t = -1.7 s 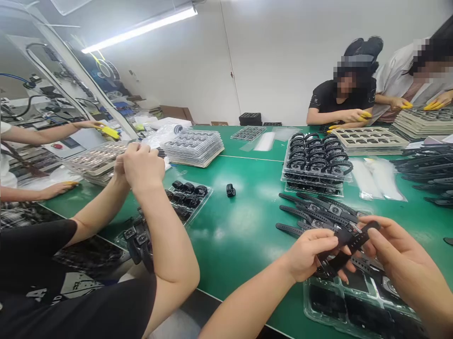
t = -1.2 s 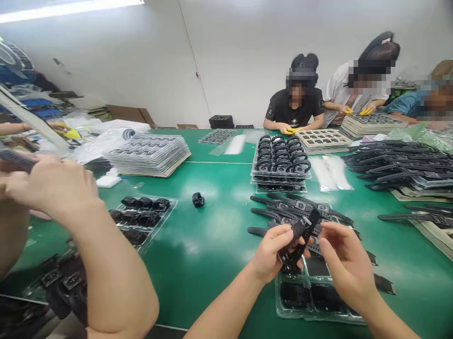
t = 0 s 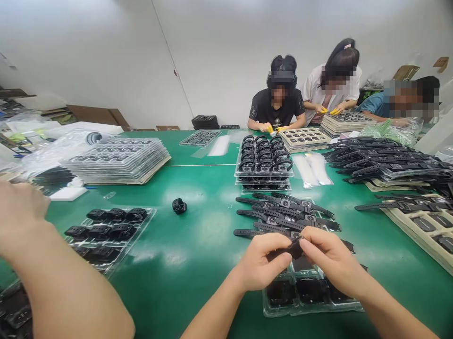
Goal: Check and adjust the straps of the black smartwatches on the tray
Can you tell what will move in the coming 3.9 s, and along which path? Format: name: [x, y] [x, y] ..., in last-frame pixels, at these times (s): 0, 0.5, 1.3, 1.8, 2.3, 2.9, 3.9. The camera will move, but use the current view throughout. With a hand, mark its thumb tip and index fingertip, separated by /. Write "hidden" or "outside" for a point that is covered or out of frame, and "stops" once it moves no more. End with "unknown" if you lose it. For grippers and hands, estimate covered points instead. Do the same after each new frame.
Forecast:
black smartwatch: [293, 252] [288, 250] [280, 251] [277, 239] [283, 241] [283, 244] [287, 268]
left hand: [296, 258]/[295, 261] [295, 251]/[295, 239] [270, 230]/[280, 229] [268, 223]/[273, 219] [281, 236]/[289, 228] [287, 240]/[292, 231] [288, 250]/[299, 267]
right hand: [299, 240]/[310, 259] [294, 234]/[306, 256] [291, 231]/[286, 235] [282, 227]/[283, 229] [289, 226]/[290, 228] [287, 230]/[290, 227] [301, 207]/[300, 214]

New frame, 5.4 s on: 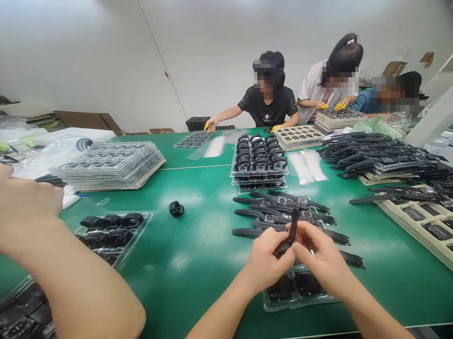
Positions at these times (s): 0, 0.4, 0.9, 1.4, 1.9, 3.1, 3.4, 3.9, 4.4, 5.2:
black smartwatch: [289, 245] [293, 247] [298, 245] [295, 247] [283, 254] [282, 261] [283, 262] [288, 260] [287, 258] [291, 255]
left hand: [295, 249]/[298, 246] [294, 251]/[300, 236] [292, 251]/[300, 247] [297, 251]/[296, 249] [296, 249]/[286, 237] [285, 249]/[286, 243] [286, 255]/[283, 248] [299, 262]/[288, 254] [300, 258]/[290, 251] [299, 252]/[298, 247]
right hand: [290, 240]/[286, 229] [296, 234]/[290, 237] [299, 236]/[292, 237] [300, 245]/[289, 247] [294, 244]/[285, 242] [295, 259]/[287, 253] [296, 258]/[291, 259] [304, 261]/[296, 254] [298, 261]/[285, 242] [302, 257]/[298, 255]

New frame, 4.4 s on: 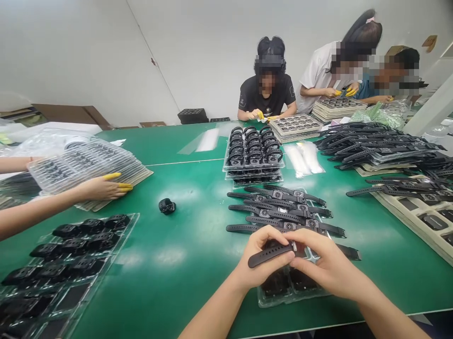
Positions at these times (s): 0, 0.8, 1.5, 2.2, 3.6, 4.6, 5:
black smartwatch: [280, 256] [285, 252] [287, 246] [289, 245] [295, 246] stops
left hand: [294, 257]/[284, 249] [293, 250]/[292, 244] [294, 258]/[285, 235] [297, 248]/[297, 236] [296, 246]/[290, 235] [297, 251]/[289, 240] [295, 247]/[290, 237]
right hand: [292, 258]/[279, 239] [297, 253]/[292, 251] [290, 247]/[277, 232] [296, 239]/[283, 228] [307, 237]/[300, 239] [301, 243]/[295, 244] [302, 241]/[298, 241]

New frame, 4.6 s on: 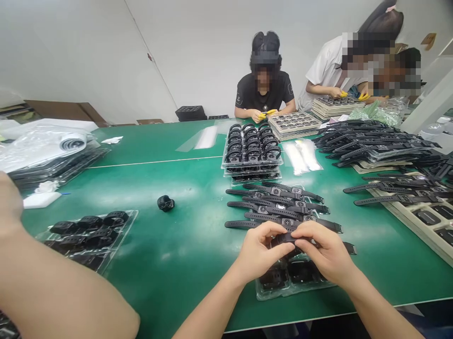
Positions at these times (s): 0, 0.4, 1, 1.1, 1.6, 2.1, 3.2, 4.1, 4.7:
black smartwatch: [289, 245] [290, 242] [290, 245] [291, 245] [295, 240] [293, 241] [293, 240] [290, 237] [287, 227]
left hand: [294, 246]/[287, 235] [292, 242]/[288, 232] [292, 246]/[290, 236] [291, 245]/[290, 235] [292, 240]/[289, 226] [293, 239]/[286, 224] [294, 240]/[288, 230] [291, 239]/[289, 225] [293, 231]/[293, 220]
right hand: [298, 239]/[292, 239] [300, 236]/[296, 236] [299, 238]/[295, 239] [299, 238]/[295, 239] [302, 234]/[298, 233] [301, 235]/[295, 232] [302, 233]/[296, 232] [298, 233]/[294, 229] [299, 224]/[295, 223]

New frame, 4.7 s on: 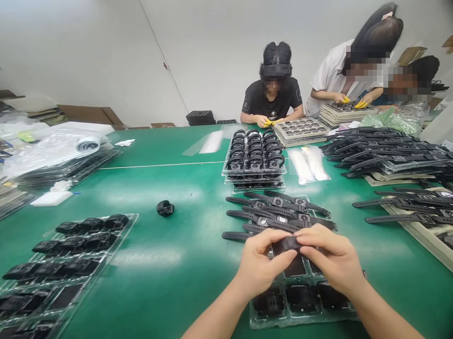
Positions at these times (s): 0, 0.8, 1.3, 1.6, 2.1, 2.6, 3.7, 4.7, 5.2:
black smartwatch: [287, 249] [285, 255] [292, 258] [299, 262] [302, 262] [307, 272] [298, 254] [287, 248] [297, 264]
left hand: [294, 253]/[295, 240] [295, 260]/[297, 250] [298, 272]/[289, 234] [288, 257]/[293, 249] [289, 261]/[295, 258] [296, 279]/[298, 276] [289, 253]/[290, 226] [283, 246]/[287, 238] [296, 265]/[297, 262]
right hand: [301, 247]/[297, 245] [298, 253]/[292, 253] [294, 268]/[282, 246] [301, 256]/[290, 252] [293, 258]/[291, 259] [295, 273]/[292, 275] [296, 262]/[285, 230] [318, 226]/[311, 208] [328, 247]/[337, 258]

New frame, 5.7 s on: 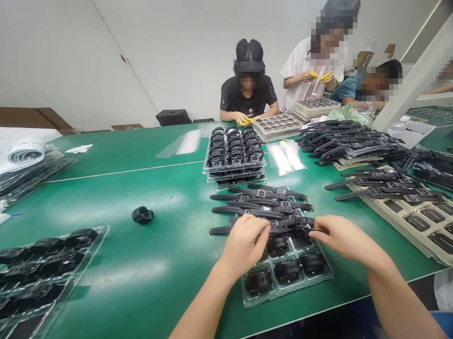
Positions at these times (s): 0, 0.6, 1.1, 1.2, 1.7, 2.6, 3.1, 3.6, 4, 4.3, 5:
black smartwatch: [286, 224] [277, 211] [263, 221] [265, 221] [278, 241] [274, 241] [278, 239] [277, 237] [266, 230] [269, 232] [270, 232]
left hand: [267, 228]/[273, 231] [277, 246]/[283, 235] [257, 216]/[255, 204] [266, 226]/[263, 208] [265, 227]/[262, 206] [262, 233]/[272, 220] [274, 239]/[277, 232] [273, 241]/[276, 234] [246, 222]/[259, 219] [257, 227]/[266, 222] [275, 234]/[276, 220]
right hand: [312, 232]/[325, 240] [292, 214]/[298, 223] [284, 222]/[281, 209] [281, 217]/[276, 207] [262, 210]/[263, 202] [267, 216]/[272, 228] [275, 218]/[285, 237] [278, 215]/[287, 233] [283, 223]/[268, 226] [277, 222]/[274, 240] [273, 222]/[273, 239]

